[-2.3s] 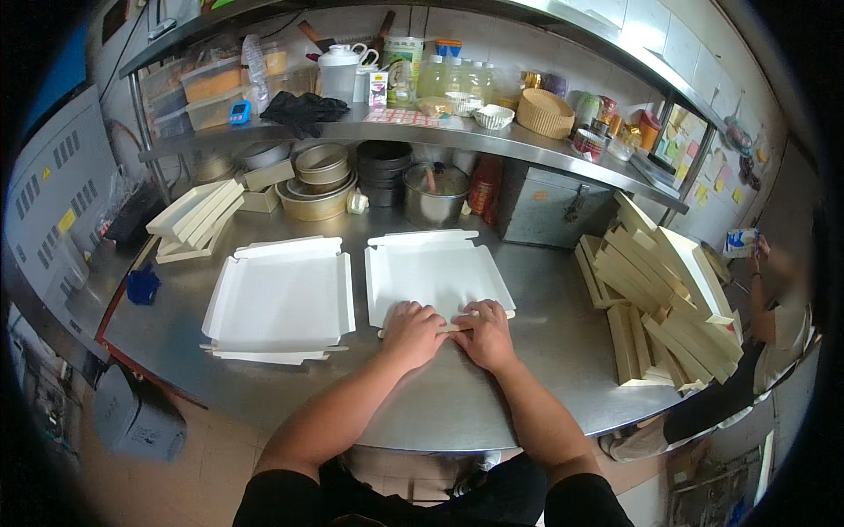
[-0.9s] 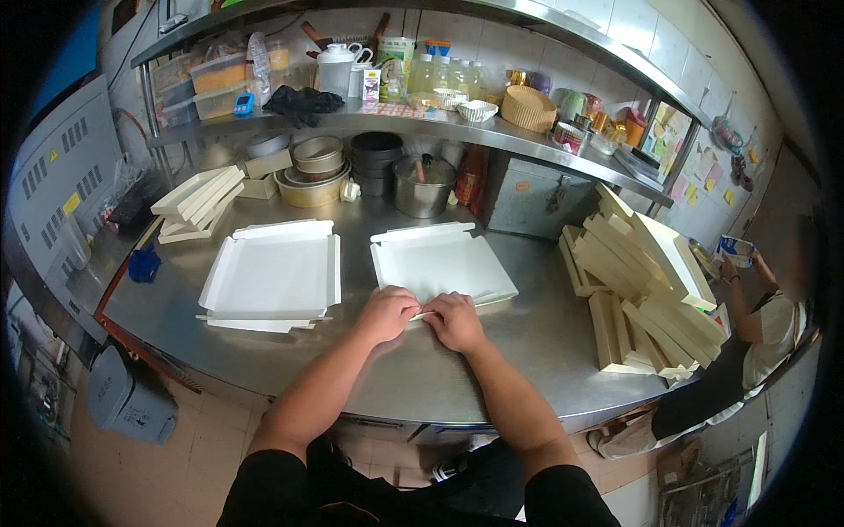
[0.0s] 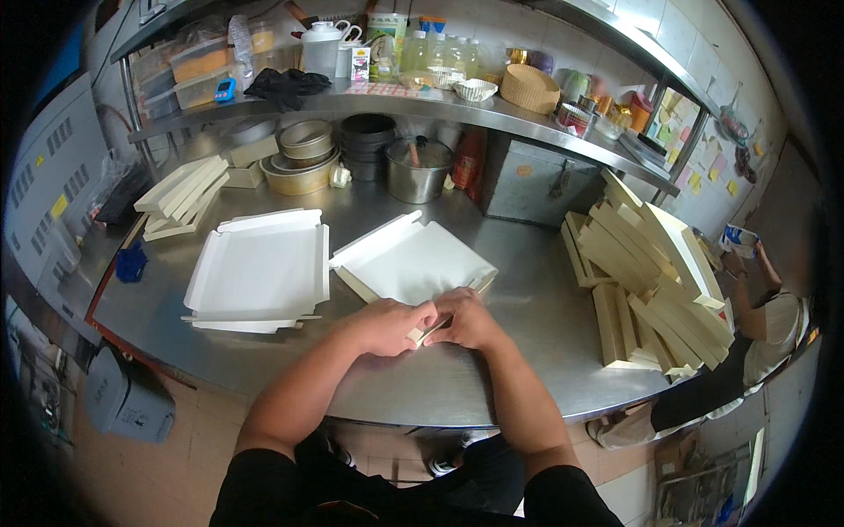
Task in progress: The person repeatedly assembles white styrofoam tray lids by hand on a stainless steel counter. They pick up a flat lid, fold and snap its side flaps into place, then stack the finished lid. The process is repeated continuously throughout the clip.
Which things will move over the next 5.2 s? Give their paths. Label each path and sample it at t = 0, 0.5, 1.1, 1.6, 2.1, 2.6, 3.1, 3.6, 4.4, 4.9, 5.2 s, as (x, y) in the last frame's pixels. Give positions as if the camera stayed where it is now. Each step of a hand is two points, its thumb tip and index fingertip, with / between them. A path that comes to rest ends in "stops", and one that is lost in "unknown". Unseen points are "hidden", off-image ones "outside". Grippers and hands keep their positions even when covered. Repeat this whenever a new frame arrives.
white foldable tray lid: (415, 270) (416, 271) (419, 274) (421, 269) (436, 262) (410, 251) (422, 253) (445, 269) (426, 275) stops
left hand: (416, 347)/(422, 327) (419, 350)/(414, 338) (419, 351)/(411, 338) (416, 351)/(407, 336) (389, 300)/(393, 297) (415, 305)/(399, 293) (410, 303)/(397, 293) (426, 332)/(414, 319) (413, 352)/(406, 335) (412, 354)/(410, 342) (412, 354)/(415, 347)
right hand: (427, 340)/(432, 323) (430, 349)/(431, 328) (427, 356)/(430, 343) (430, 339)/(429, 329) (455, 319)/(460, 317) (443, 319)/(436, 300) (444, 308)/(441, 299) (433, 311)/(436, 304) (424, 359)/(430, 345) (427, 358)/(433, 345) (424, 358)/(426, 345)

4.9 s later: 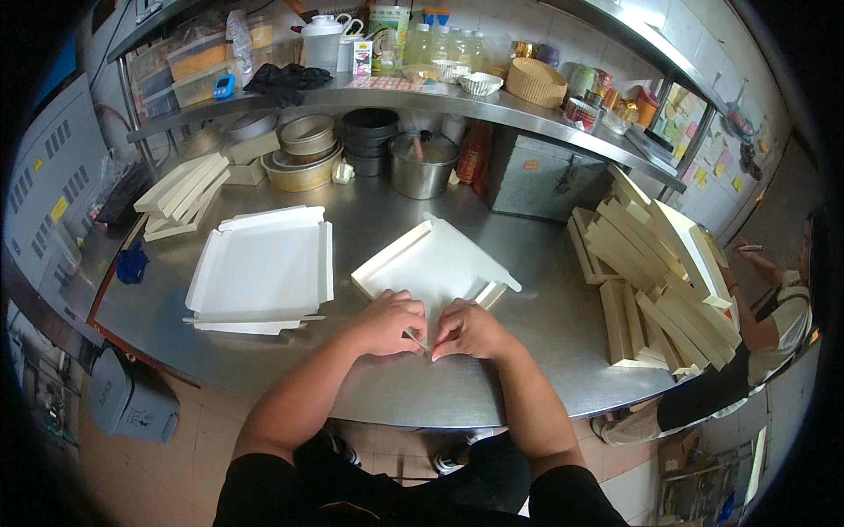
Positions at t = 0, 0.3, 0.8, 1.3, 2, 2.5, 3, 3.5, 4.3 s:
white foldable tray lid: (434, 274) (437, 273) (455, 270) (436, 252) (427, 245) (427, 240) (426, 247) (422, 250) (459, 257)
left hand: (418, 354)/(416, 341) (418, 353)/(422, 346) (393, 306)/(396, 298) (410, 309)/(406, 297) (399, 274)/(394, 267) (401, 283)/(398, 273) (403, 286)/(397, 284) (402, 280)/(395, 280) (403, 306)/(418, 300)
right hand: (433, 357)/(440, 344) (431, 358)/(433, 344) (453, 322)/(461, 313) (471, 298)/(481, 285) (468, 280)/(475, 275) (458, 288)/(468, 278) (454, 289)/(463, 284) (449, 288)/(455, 289) (436, 305)/(433, 300)

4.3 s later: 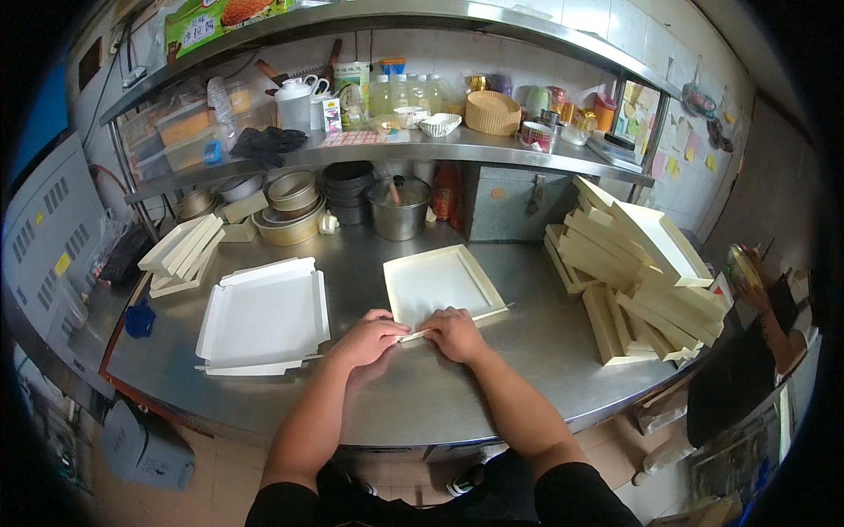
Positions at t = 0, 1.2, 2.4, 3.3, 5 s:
white foldable tray lid: (442, 289) (406, 302) (405, 311) (402, 313) (437, 291)
left hand: (396, 340)/(408, 333) (399, 369)/(399, 350) (407, 384)/(412, 360) (409, 383)/(399, 376) (413, 338)/(410, 333)
right hand: (427, 335)/(423, 331) (426, 366)/(421, 353) (419, 378)/(421, 364) (419, 380)/(414, 364) (436, 342)/(424, 321)

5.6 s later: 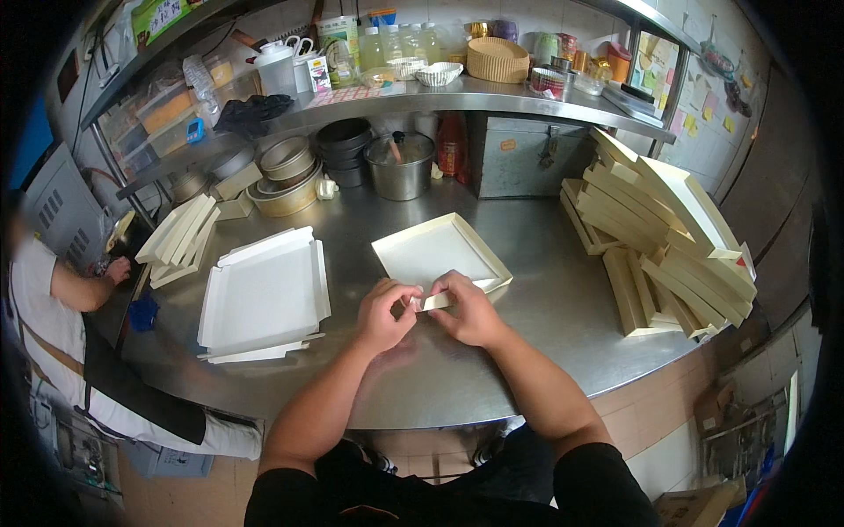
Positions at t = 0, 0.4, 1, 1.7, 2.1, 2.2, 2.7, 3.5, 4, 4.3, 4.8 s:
white foldable tray lid: (440, 260) (428, 269) (428, 273) (420, 282) (422, 279) (420, 279) (431, 276) (172, 330) stops
white foldable tray lid: (264, 294) (264, 294) (264, 294) (264, 294) (264, 294) (264, 294) (264, 294) (264, 294) (263, 291) (330, 278) (413, 251)
left hand: (410, 308)/(415, 294) (411, 340)/(421, 299) (407, 343)/(405, 330) (409, 358)/(407, 344) (407, 353)/(407, 349) (405, 352)/(405, 349) (425, 354)/(415, 339) (181, 368)/(177, 363) (266, 344)/(266, 335) (350, 311)/(352, 297) (410, 302)/(407, 294)
right hand: (433, 315)/(433, 293) (432, 338)/(421, 320) (434, 352)/(425, 328) (438, 361)/(427, 343) (435, 358)/(424, 348) (434, 359)/(423, 350) (432, 339)/(431, 333) (437, 294)/(435, 291) (439, 294)/(439, 292) (456, 269)/(457, 263) (440, 301)/(442, 296)

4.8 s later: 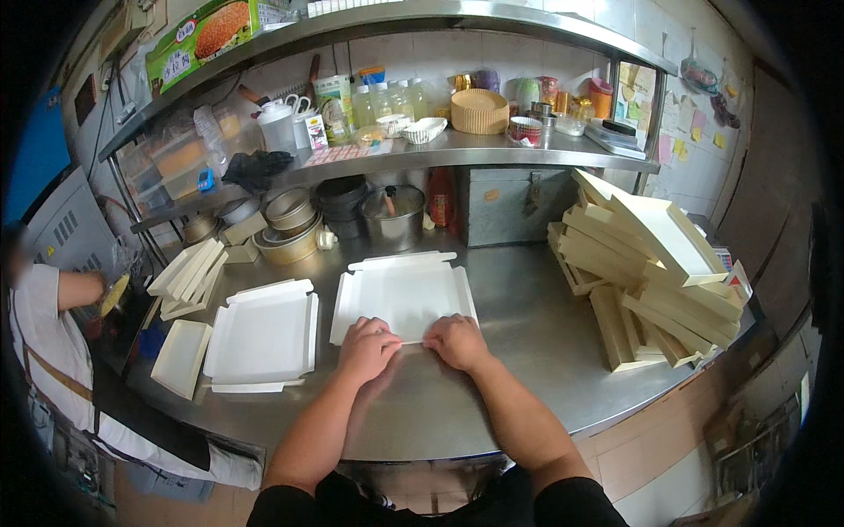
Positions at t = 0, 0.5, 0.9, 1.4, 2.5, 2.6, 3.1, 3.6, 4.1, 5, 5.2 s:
white foldable tray lid: (404, 299) (434, 295) (438, 300) (434, 300) (404, 318) (407, 314) (413, 314) (430, 308) (447, 303) (406, 293) (420, 294)
left hand: (399, 347)/(397, 339) (394, 341)/(398, 338) (402, 343)/(403, 333) (410, 357)/(412, 345) (414, 387)/(411, 381) (411, 386)/(408, 379) (408, 386)/(406, 377) (398, 369)/(395, 361) (396, 346)/(398, 330) (402, 339)/(391, 334) (407, 344)/(394, 331)
right hand: (428, 345)/(431, 341) (435, 338)/(434, 334) (427, 349)/(423, 345) (430, 352)/(425, 347) (425, 390)/(422, 364) (423, 390)/(422, 364) (425, 388)/(423, 373) (433, 358)/(440, 350) (440, 351)/(445, 344) (432, 344)/(426, 332) (428, 344)/(423, 336)

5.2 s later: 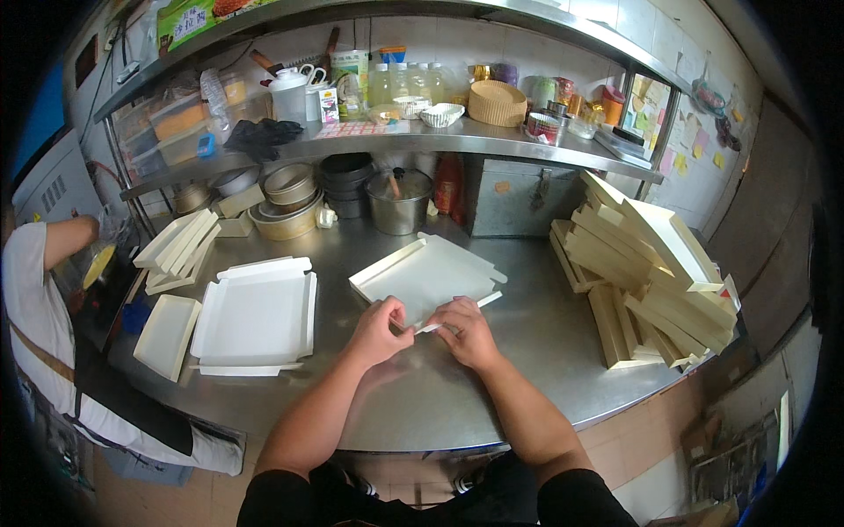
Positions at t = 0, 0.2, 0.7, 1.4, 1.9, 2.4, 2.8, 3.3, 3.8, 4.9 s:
white foldable tray lid: (427, 279) (443, 292) (437, 291) (446, 307) (436, 307) (431, 307) (423, 307) (424, 303) (426, 301) (438, 307)
left hand: (412, 330)/(400, 316) (424, 359)/(420, 328) (406, 339)/(402, 336) (408, 367)/(414, 356) (408, 382)/(410, 366) (411, 380)/(412, 366) (417, 378)/(415, 360) (417, 376)/(417, 365) (417, 374)/(420, 367) (395, 334)/(400, 334)
right hand: (435, 331)/(431, 323) (432, 342)/(430, 335) (442, 337)/(446, 328) (435, 376)/(435, 365) (435, 384)/(427, 375) (435, 382)/(428, 375) (440, 378)/(433, 371) (439, 375)/(433, 368) (436, 373)/(426, 363) (436, 333)/(442, 329)

